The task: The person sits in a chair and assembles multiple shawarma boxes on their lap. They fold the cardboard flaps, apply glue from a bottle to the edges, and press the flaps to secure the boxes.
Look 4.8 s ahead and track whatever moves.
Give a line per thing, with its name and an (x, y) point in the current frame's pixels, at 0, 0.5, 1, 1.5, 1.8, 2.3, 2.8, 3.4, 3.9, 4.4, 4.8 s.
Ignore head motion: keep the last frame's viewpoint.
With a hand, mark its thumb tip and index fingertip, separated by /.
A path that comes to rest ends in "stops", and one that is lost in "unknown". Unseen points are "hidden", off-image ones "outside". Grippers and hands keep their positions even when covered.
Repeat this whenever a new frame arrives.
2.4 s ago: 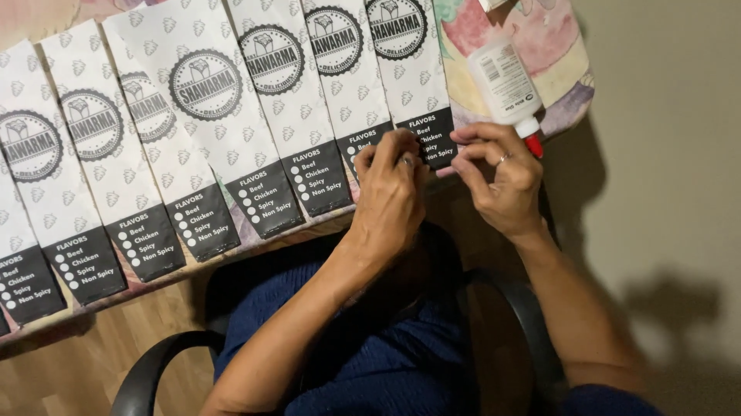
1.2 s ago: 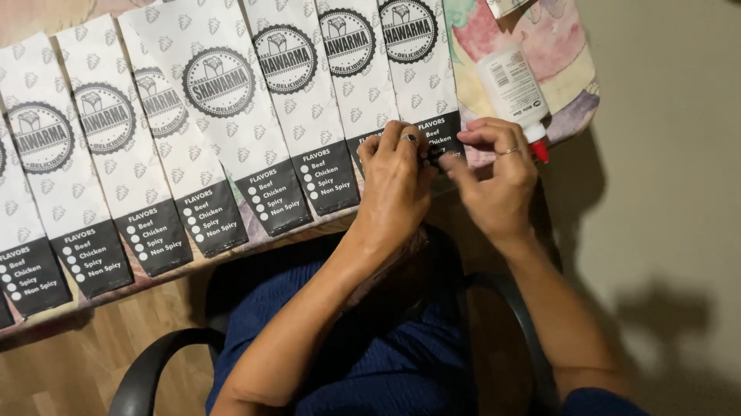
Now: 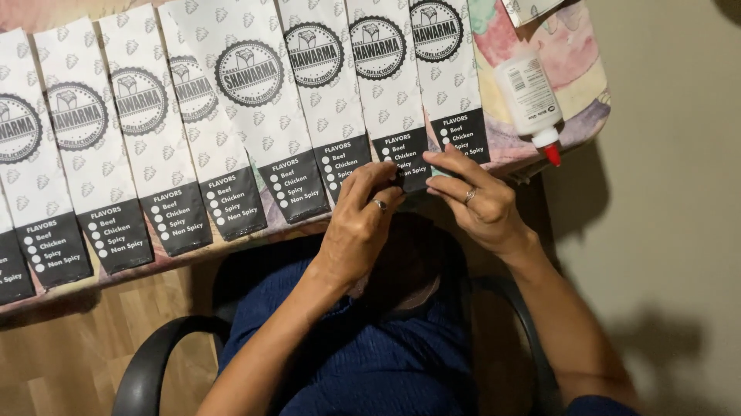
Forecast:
left hand: (402, 190)/(398, 190) (399, 185)/(390, 191) (389, 193)/(391, 190) (397, 190)/(391, 179) (387, 195)/(394, 188) (342, 207)/(333, 192) (347, 208)/(340, 197) (343, 203)/(336, 204) (346, 199)/(330, 189) (366, 195)/(333, 186) (341, 205)/(333, 189)
right hand: (424, 185)/(423, 182) (422, 171)/(435, 177) (419, 164)/(426, 156) (405, 167)/(423, 154) (429, 161)/(424, 155) (368, 203)/(366, 188) (358, 203)/(356, 192) (362, 193)/(366, 193) (352, 188)/(363, 179) (361, 188)/(363, 175) (342, 194)/(357, 177)

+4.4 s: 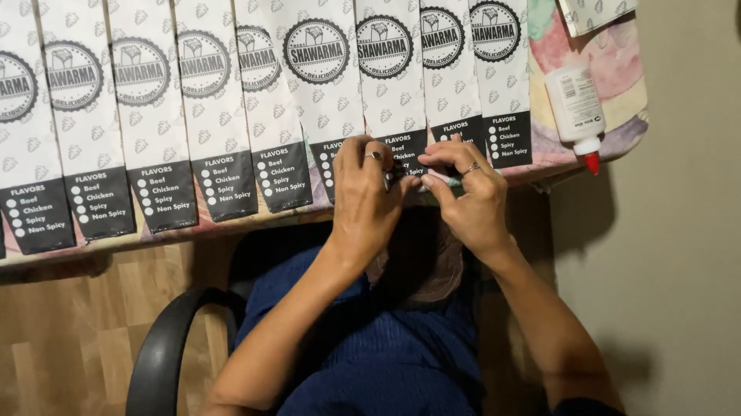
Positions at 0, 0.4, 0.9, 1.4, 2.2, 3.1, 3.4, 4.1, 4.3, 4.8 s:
left hand: (415, 181)/(388, 168) (391, 188)/(389, 171) (353, 199)/(352, 191) (330, 199)/(330, 190) (333, 192)/(322, 192) (330, 193)/(323, 171) (323, 207)/(324, 192) (278, 210)/(269, 197) (280, 211)/(276, 204) (279, 197)/(273, 204)
right hand: (418, 172)/(424, 160) (402, 175)/(421, 159) (416, 178)/(395, 166) (359, 197)/(355, 187) (343, 182)/(357, 172) (343, 187)/(359, 172) (363, 182)/(346, 183) (292, 211)/(289, 196) (302, 206)/(301, 201) (302, 193)/(311, 201)

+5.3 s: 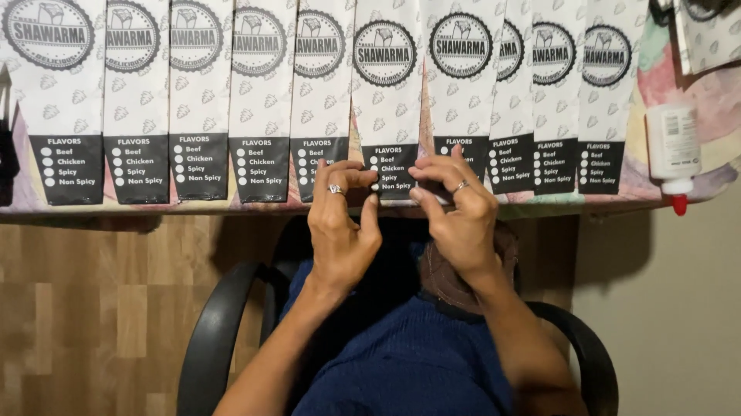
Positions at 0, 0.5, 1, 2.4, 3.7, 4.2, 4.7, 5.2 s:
left hand: (373, 193)/(372, 182) (379, 186)/(372, 176) (367, 210)/(382, 199) (311, 188)/(299, 185) (305, 196)/(305, 184) (241, 208)/(229, 191) (240, 209)/(238, 203) (238, 192)/(231, 201)
right hand: (407, 185)/(415, 175) (403, 184)/(412, 177) (402, 197)/(391, 187) (333, 189)/(345, 194) (341, 193)/(336, 177) (258, 208)/(254, 194) (259, 207)/(266, 203) (263, 193)/(273, 201)

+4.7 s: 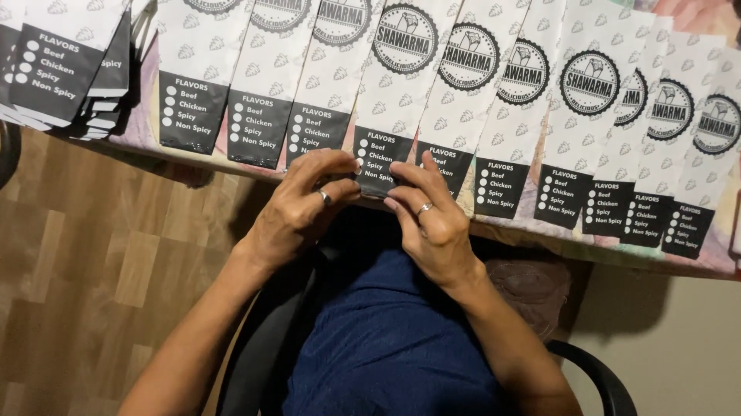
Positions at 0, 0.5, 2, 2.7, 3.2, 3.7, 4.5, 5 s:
shawarma paper sleeve: (332, 53) (332, 53) (332, 53) (334, 55) (338, 65) (337, 69) (332, 70) (330, 71)
left hand: (361, 192)/(361, 185) (362, 175)/(351, 182) (359, 184)/(359, 172) (289, 184)/(293, 158) (286, 183)/(294, 180) (300, 167)/(291, 172) (298, 161)/(273, 143) (289, 163)/(281, 147)
right hand: (382, 195)/(390, 192) (389, 181)/(396, 191) (388, 189)/(391, 170) (311, 189)/(313, 170) (323, 187)/(329, 184) (324, 172)/(332, 180) (330, 179)/(329, 168) (331, 181)/(331, 170)

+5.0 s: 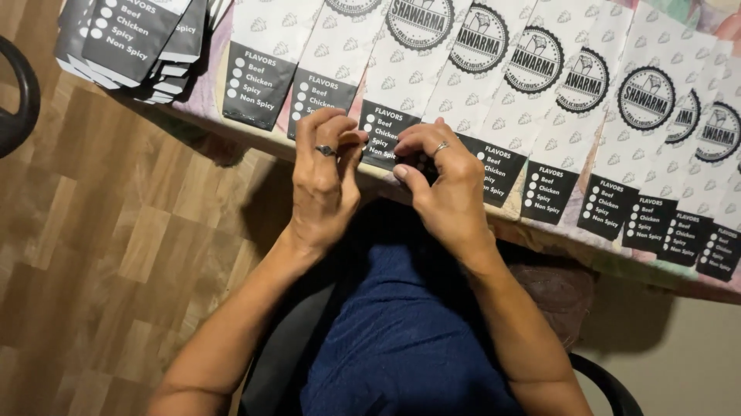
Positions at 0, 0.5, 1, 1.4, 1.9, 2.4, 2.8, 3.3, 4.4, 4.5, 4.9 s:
shawarma paper sleeve: (409, 54) (413, 52) (418, 50) (463, 50) stops
brown cloth: (550, 304) (550, 304) (550, 304) (550, 304) (563, 293) (556, 294) (559, 292) (564, 294) (555, 301) (558, 302) (551, 301)
left hand: (357, 142)/(355, 125) (371, 140)/(353, 123) (355, 137)/(358, 125) (423, 173)/(425, 164) (528, 307)/(550, 277) (560, 293)/(551, 286) (535, 291)/(557, 282) (554, 286)/(550, 278) (533, 278)/(537, 284) (558, 303)/(542, 280) (538, 282)/(530, 280)
right hand: (393, 165)/(399, 153) (397, 166)/(402, 154) (393, 166)/(400, 153) (475, 218)/(491, 195) (543, 297)/(577, 282) (563, 304)/(573, 297) (570, 304)/(579, 291) (581, 293)/(583, 304) (578, 314)/(581, 307) (570, 311)/(577, 304) (566, 309)/(572, 306)

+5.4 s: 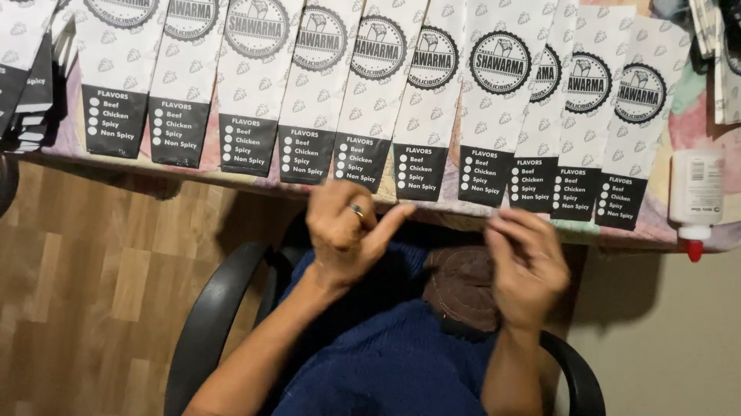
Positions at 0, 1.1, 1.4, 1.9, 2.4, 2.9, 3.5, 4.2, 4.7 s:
shawarma paper sleeve: (430, 89) (421, 88) (422, 90) (410, 93) stops
shawarma paper sleeve: (255, 60) (255, 60) (255, 60) (219, 62) (215, 67) (213, 68) (209, 67) (203, 67) (223, 68)
left hand: (409, 206)/(364, 231) (400, 180)/(384, 170) (368, 187)/(368, 192) (213, 172)/(190, 179) (212, 167)/(187, 174) (205, 163)/(183, 165) (196, 165)/(185, 158) (200, 173)/(182, 163) (220, 168)/(191, 161)
right hand: (487, 225)/(493, 223) (424, 191)/(423, 177) (425, 189)/(419, 174) (235, 166)/(225, 158) (234, 171)/(228, 160) (233, 170)/(226, 162) stops

